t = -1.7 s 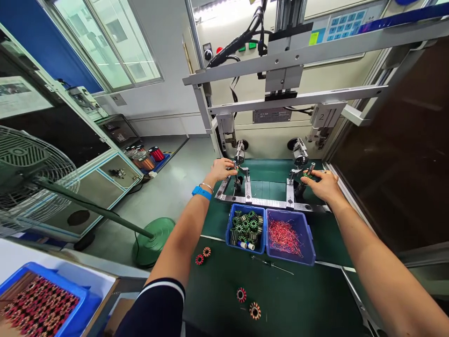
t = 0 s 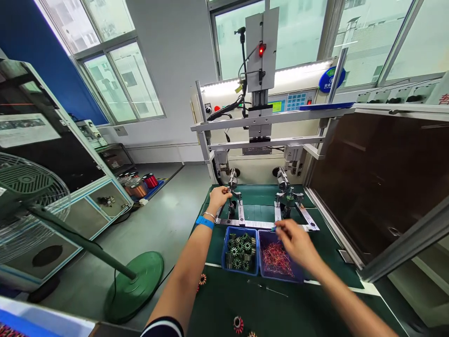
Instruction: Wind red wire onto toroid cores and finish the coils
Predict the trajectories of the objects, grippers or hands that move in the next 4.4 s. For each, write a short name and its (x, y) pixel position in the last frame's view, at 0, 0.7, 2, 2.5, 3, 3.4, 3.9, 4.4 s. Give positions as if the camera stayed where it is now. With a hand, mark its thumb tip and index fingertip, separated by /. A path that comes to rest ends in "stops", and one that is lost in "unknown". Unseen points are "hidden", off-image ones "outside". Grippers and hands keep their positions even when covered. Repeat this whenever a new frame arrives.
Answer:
copper-wire wound core: (253, 334) (253, 334) (253, 334) (253, 334) (253, 334) outside outside outside
left hand: (231, 190)/(228, 189) (231, 192)/(228, 192) (229, 200)/(228, 193) (167, 316)/(171, 308) (200, 330)/(201, 322) outside outside outside
right hand: (278, 224)/(274, 223) (291, 185)/(293, 183) (289, 197)/(291, 198) unknown

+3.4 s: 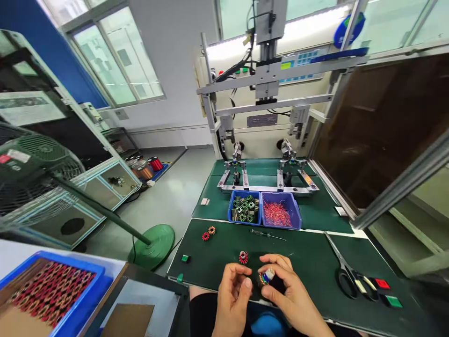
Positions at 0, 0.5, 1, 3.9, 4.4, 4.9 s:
copper-wire wound core: (263, 279) (270, 302) (252, 282) (252, 215) (276, 270) (286, 295)
white and blue sleeve: (269, 275) (277, 300) (259, 278) (258, 213) (262, 216) (262, 216)
left hand: (249, 276)/(248, 269) (266, 296)/(273, 294) (250, 279)/(257, 273) (253, 203)/(256, 212) (272, 264)/(274, 263) (276, 274)/(293, 287)
right hand: (258, 285)/(256, 274) (275, 282)/(270, 292) (262, 274)/(257, 270) unknown

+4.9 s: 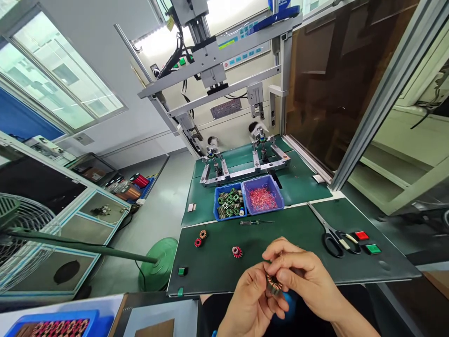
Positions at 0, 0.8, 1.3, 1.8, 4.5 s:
copper-wire wound core: (274, 286) (267, 279) (270, 282) (277, 286) (253, 203)
black-handled scissors: (331, 233) (331, 233) (331, 233) (331, 233) (300, 217)
left hand: (260, 268)/(280, 275) (266, 293)/(266, 271) (280, 306)/(267, 269) (281, 284)/(287, 285) (260, 191)/(258, 200)
right hand: (277, 274)/(266, 276) (279, 280)/(276, 286) (275, 274)/(270, 281) (279, 271)/(278, 281) (300, 221)/(286, 211)

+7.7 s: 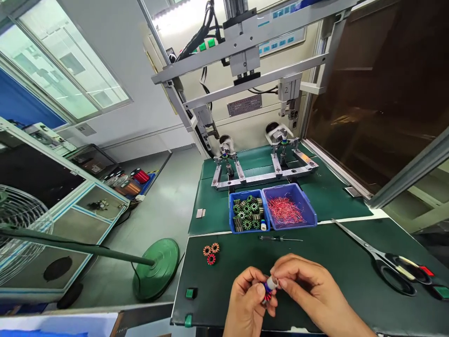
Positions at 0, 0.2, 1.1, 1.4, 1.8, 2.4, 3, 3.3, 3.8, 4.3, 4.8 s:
red-wire wound core: (267, 295) (263, 293) (241, 258) (239, 263) (244, 266) (244, 268) (244, 268) (245, 268) (244, 267) (262, 274) (276, 285)
white and blue sleeve: (271, 284) (269, 286) (285, 220) (285, 220) (285, 220) hidden hidden hidden (263, 217) (256, 226) (256, 226)
left hand: (264, 284)/(265, 283) (260, 282)/(262, 283) (237, 253)/(242, 253) (235, 260)/(239, 258) (239, 264)/(242, 261) (239, 263)/(243, 261) (240, 263)/(244, 261) (240, 263)/(245, 261) (239, 264)/(243, 260) (257, 274)/(259, 267) (268, 276)/(276, 274)
right hand: (278, 278)/(274, 285) (276, 276)/(275, 292) (275, 234)/(271, 235) (313, 241)/(311, 242) (290, 222)/(292, 222) (281, 217)/(287, 226) (285, 211)/(286, 220) (279, 217)/(286, 225) (267, 218)/(266, 218) (272, 272)/(264, 260) (296, 268)/(282, 259)

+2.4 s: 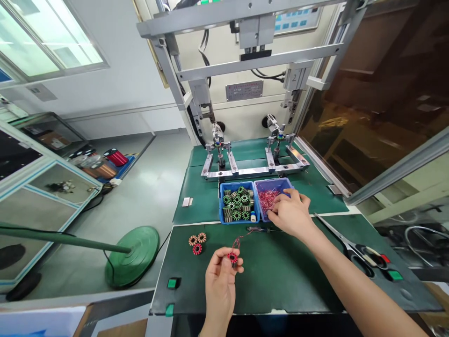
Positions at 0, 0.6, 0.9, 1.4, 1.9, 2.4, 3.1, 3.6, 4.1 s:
red-wire wound core: (233, 259) (233, 259) (233, 259) (233, 259) (252, 265) (266, 276) (276, 283) (283, 296) hidden
white and blue sleeve: hidden hidden hidden (254, 209) (246, 218) stops
left hand: (228, 254)/(231, 252) (229, 255)/(232, 252) (229, 255)/(233, 252) (228, 255)/(232, 251) (247, 266)/(248, 258) (259, 268)/(265, 266) (270, 284)/(275, 278) (283, 286)/(288, 294) (294, 288)/(302, 305)
right hand: (270, 210)/(275, 219) (275, 204)/(274, 213) (268, 210)/(274, 218) (258, 210)/(257, 211) (262, 264)/(255, 252) (290, 261)/(276, 252) (277, 268)/(276, 281) (280, 274)/(278, 287) (288, 274)/(287, 286)

